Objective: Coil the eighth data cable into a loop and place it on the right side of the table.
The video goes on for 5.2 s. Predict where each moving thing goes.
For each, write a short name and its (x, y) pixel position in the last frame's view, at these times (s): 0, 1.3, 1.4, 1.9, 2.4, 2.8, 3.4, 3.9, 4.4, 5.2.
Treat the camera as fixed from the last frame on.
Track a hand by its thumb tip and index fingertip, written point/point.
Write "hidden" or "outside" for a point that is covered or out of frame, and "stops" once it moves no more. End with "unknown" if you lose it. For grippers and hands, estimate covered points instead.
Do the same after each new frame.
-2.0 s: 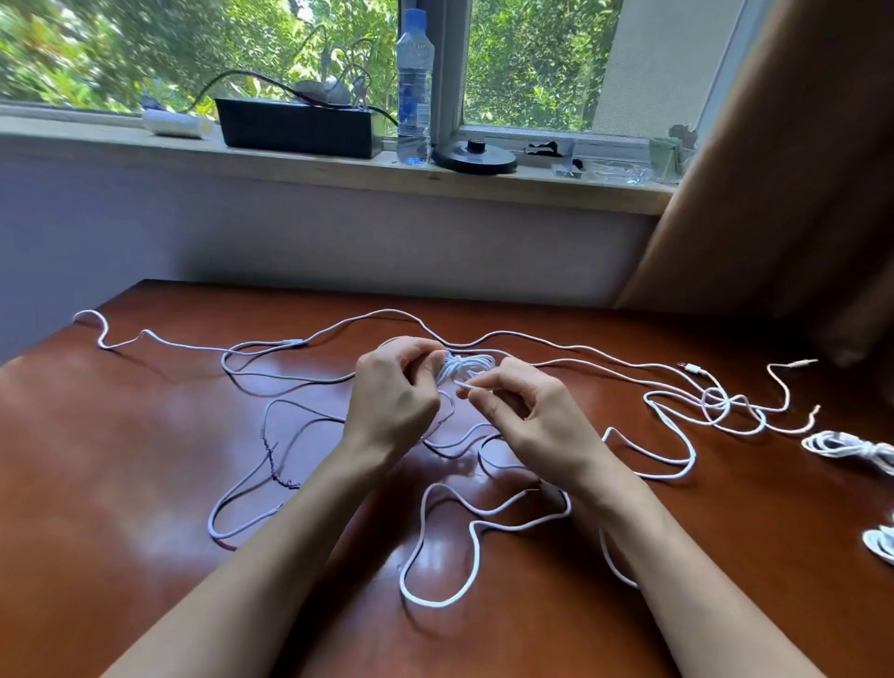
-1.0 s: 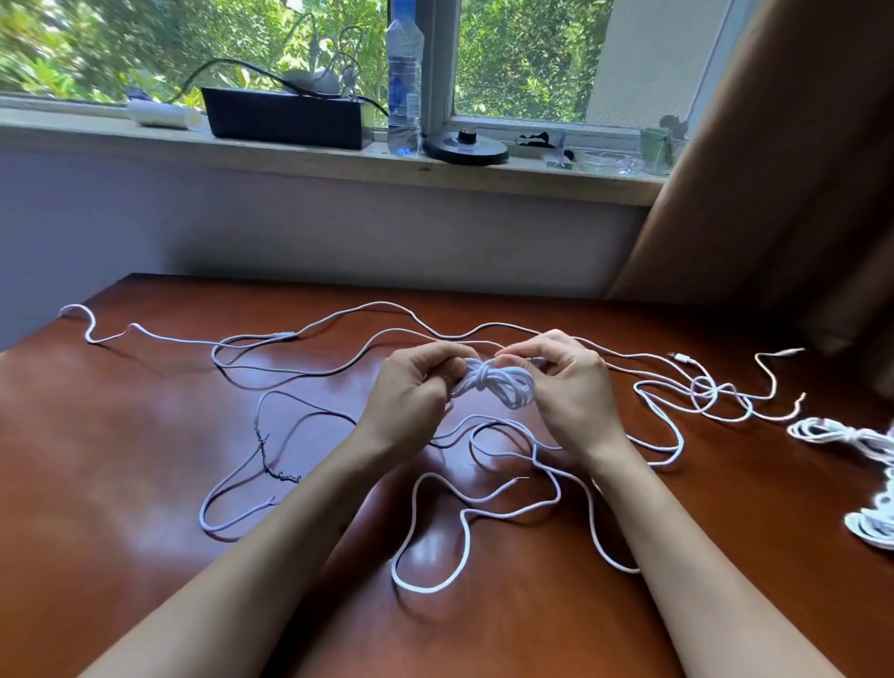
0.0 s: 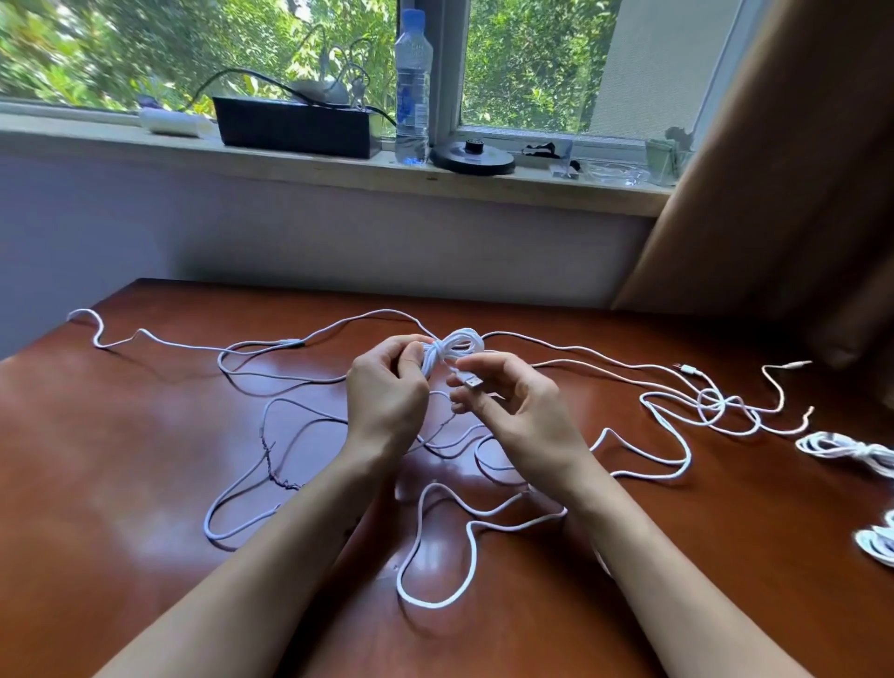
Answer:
coiled white data cable: (450, 350) (474, 375) (474, 373) (475, 375) (474, 379) (471, 381) (483, 381) (531, 395) (700, 421) (852, 461)
left hand: (409, 345)/(434, 345) (445, 363)/(467, 362) (445, 363)/(466, 362) (443, 362)/(465, 360) (445, 362)/(467, 367) (442, 363)/(462, 367) (452, 367)/(474, 370) (511, 375)/(511, 382) (687, 405)/(670, 408) (848, 481)/(828, 449)
right hand: (461, 391)/(461, 368) (486, 366)/(498, 347) (486, 366)/(498, 336) (479, 372)/(493, 348) (480, 374)/(482, 355) (477, 395)/(476, 354) (491, 383)/(503, 378) (546, 414)/(555, 385) (712, 440)/(725, 419) (888, 485)/outside

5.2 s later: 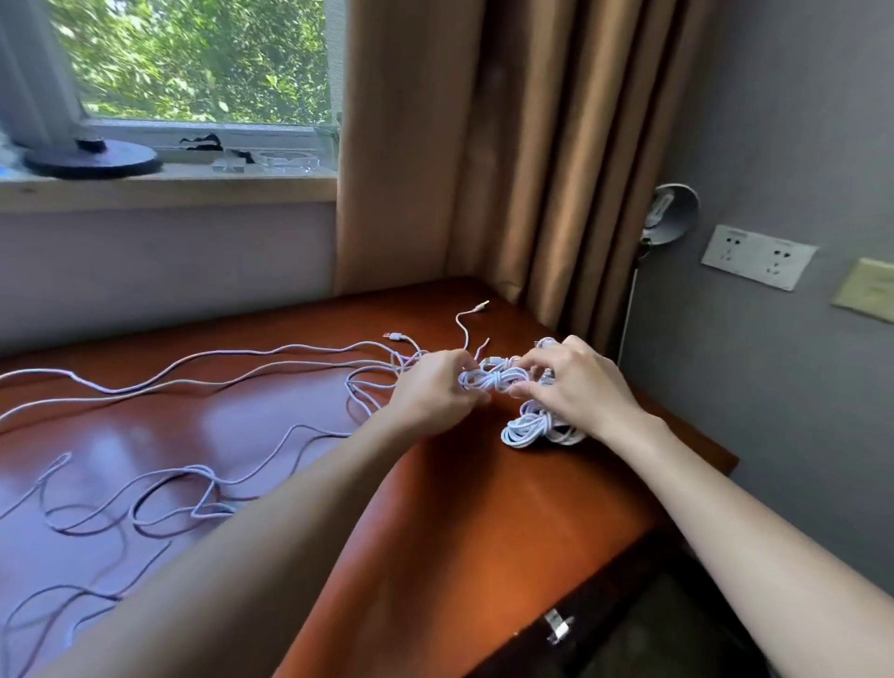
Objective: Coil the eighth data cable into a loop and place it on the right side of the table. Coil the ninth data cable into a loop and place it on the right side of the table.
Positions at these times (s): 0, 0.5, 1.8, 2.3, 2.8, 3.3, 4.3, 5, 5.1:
coiled white data cable: (493, 376) (501, 384) (512, 380) stops
long white data cable: (189, 496) (189, 496) (189, 496) (189, 496) (295, 398) (201, 453) (72, 525) (71, 524) (81, 522)
left hand: (489, 394)/(477, 373) (498, 400)/(482, 369) (381, 405)/(380, 398) (353, 385)/(360, 355) (340, 368)/(343, 373) (248, 353)/(249, 355) (111, 413)/(126, 430) (62, 382)/(98, 389) (62, 383)/(93, 387)
right hand: (509, 387)/(515, 366) (521, 386)/(519, 365) (413, 395)/(401, 378) (386, 370)/(373, 332) (363, 351)/(368, 348) (292, 360)/(295, 353) (162, 380)/(152, 340) (131, 364)/(161, 395) (133, 363)/(159, 381)

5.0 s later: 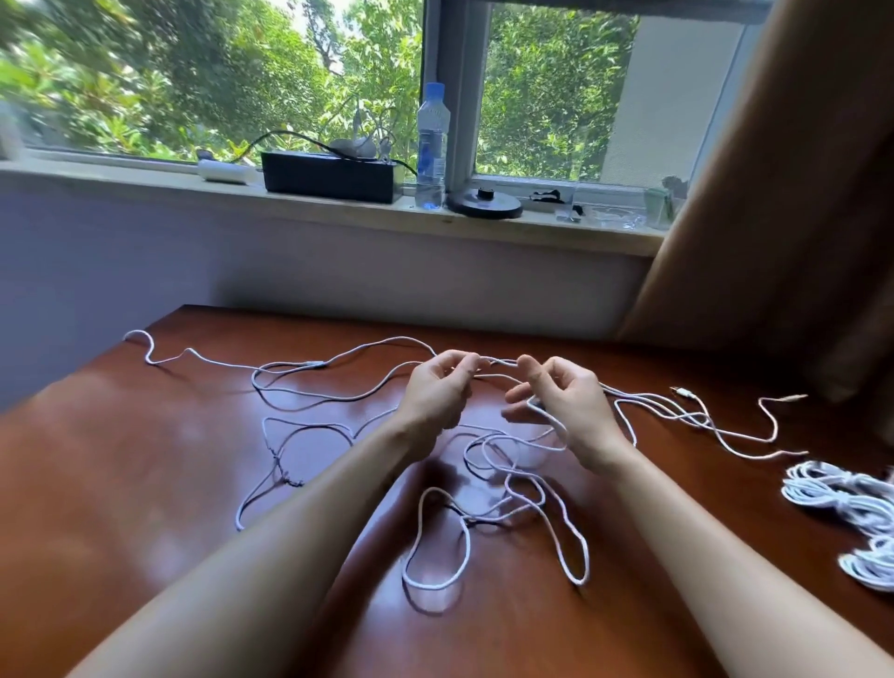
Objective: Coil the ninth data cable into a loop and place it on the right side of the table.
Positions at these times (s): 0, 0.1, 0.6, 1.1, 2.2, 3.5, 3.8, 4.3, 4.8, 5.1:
long white data cable: (500, 459) (507, 461) (511, 465) (513, 466) (489, 469) (513, 466) (511, 460) (479, 430) (469, 428) (473, 415)
left hand: (474, 356)/(486, 368) (472, 357)/(485, 366) (451, 361)/(463, 367) (452, 366)/(460, 385) (454, 370)/(475, 367) (470, 382)/(484, 444) (448, 376)/(470, 408) (406, 350)/(435, 336) (431, 352)/(413, 316) (444, 358)/(434, 315)
right hand: (523, 359)/(525, 387) (523, 358)/(529, 376) (526, 378)/(516, 375) (523, 391)/(529, 395) (501, 441)/(465, 422) (501, 410)/(511, 386) (501, 414)/(506, 412) (488, 436)/(484, 423) (484, 437)/(501, 436) (497, 413)/(499, 397)

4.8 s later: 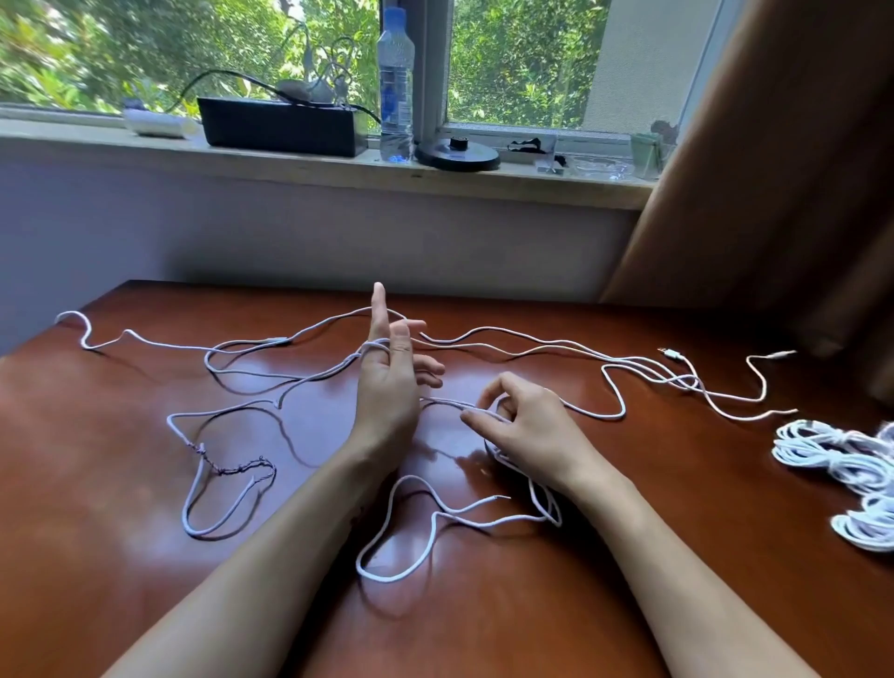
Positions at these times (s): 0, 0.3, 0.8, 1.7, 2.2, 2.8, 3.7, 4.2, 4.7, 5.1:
long white data cable: (447, 404) (452, 390) (442, 395) (444, 358) (468, 367) (465, 357) (448, 365) (423, 395) (427, 396) (439, 397)
left hand: (401, 324)/(378, 284) (415, 330)/(402, 282) (411, 335)/(404, 283) (426, 383)/(428, 325) (447, 365)/(432, 418) (421, 353)/(413, 405) (377, 332)/(376, 366) (377, 318)/(414, 308) (391, 318)/(381, 291) (418, 326)/(405, 286)
right hand: (463, 414)/(482, 412) (476, 388)/(478, 371) (463, 395)/(474, 382) (503, 374)/(486, 370) (502, 357)/(525, 360) (506, 363)/(503, 358) (495, 385)/(500, 385) (452, 426)/(454, 420) (473, 395)/(463, 366) (482, 378)/(505, 365)

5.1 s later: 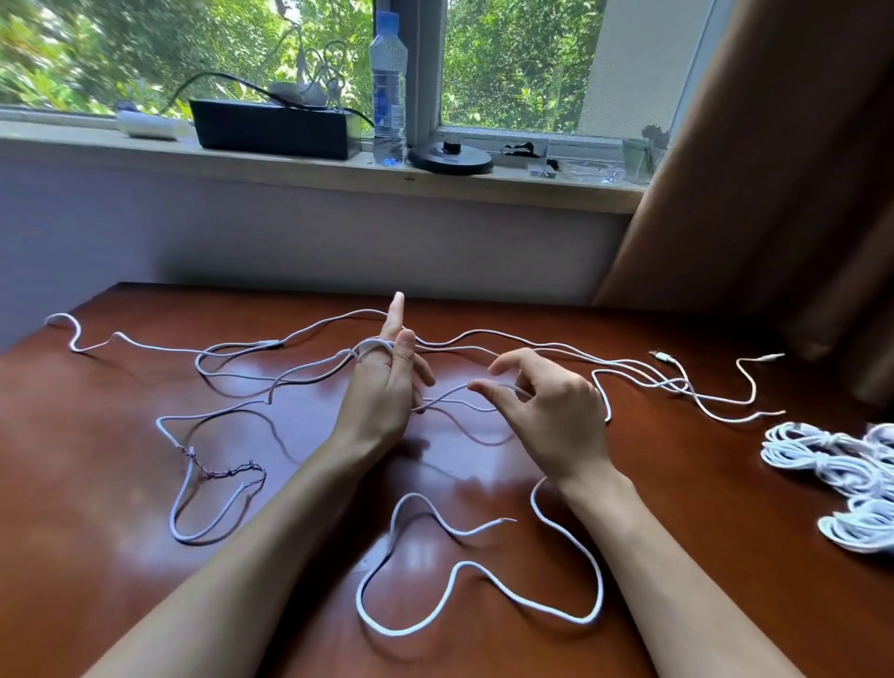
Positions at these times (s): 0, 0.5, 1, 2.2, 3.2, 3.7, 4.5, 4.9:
long white data cable: (430, 400) (429, 380) (423, 382) (401, 370) (394, 362) (383, 364) (392, 356) (387, 354)
left hand: (409, 329)/(396, 289) (430, 344)/(440, 347) (460, 389)/(442, 415) (398, 348)/(401, 402) (341, 329)/(370, 323) (356, 318)/(395, 313) (425, 342)/(423, 292) (421, 348)/(426, 312)
right hand: (473, 381)/(496, 367) (488, 366)/(500, 358) (492, 366)/(492, 367) (476, 380)/(493, 396) (481, 385)/(469, 360) (486, 384)/(463, 367) (469, 461)/(436, 412) (483, 412)/(461, 406)

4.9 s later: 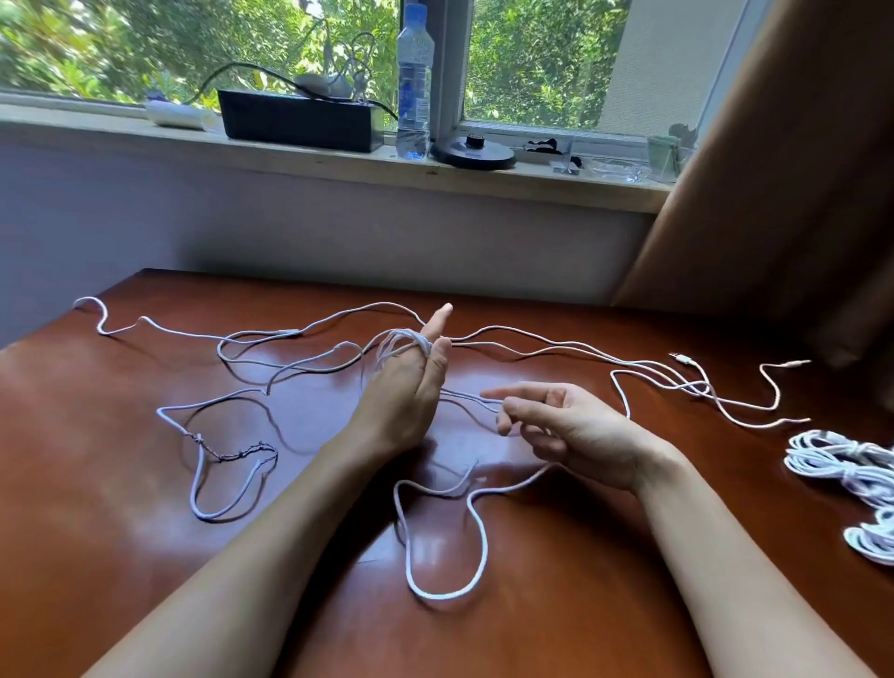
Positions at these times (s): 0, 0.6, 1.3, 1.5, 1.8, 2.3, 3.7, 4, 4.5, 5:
long white data cable: (408, 345) (425, 357) (453, 367) (445, 375) (419, 363) (404, 366) (394, 343) (409, 354) (422, 368) (416, 366)
left hand: (442, 340)/(447, 305) (458, 380)/(429, 395) (455, 360)/(443, 409) (454, 356)/(445, 420) (424, 333)/(427, 386) (375, 325)/(385, 345) (427, 330)/(441, 316) (447, 359)/(444, 328) (465, 384)/(448, 378) (451, 374)/(427, 404)
right hand: (503, 407)/(480, 400) (521, 367)/(514, 354) (509, 375)/(509, 370) (508, 378)/(509, 377) (499, 390)/(501, 396) (487, 410)/(487, 403) (489, 392)/(501, 391) (494, 389)/(504, 391) (501, 372)/(508, 365) (504, 375)/(508, 393)

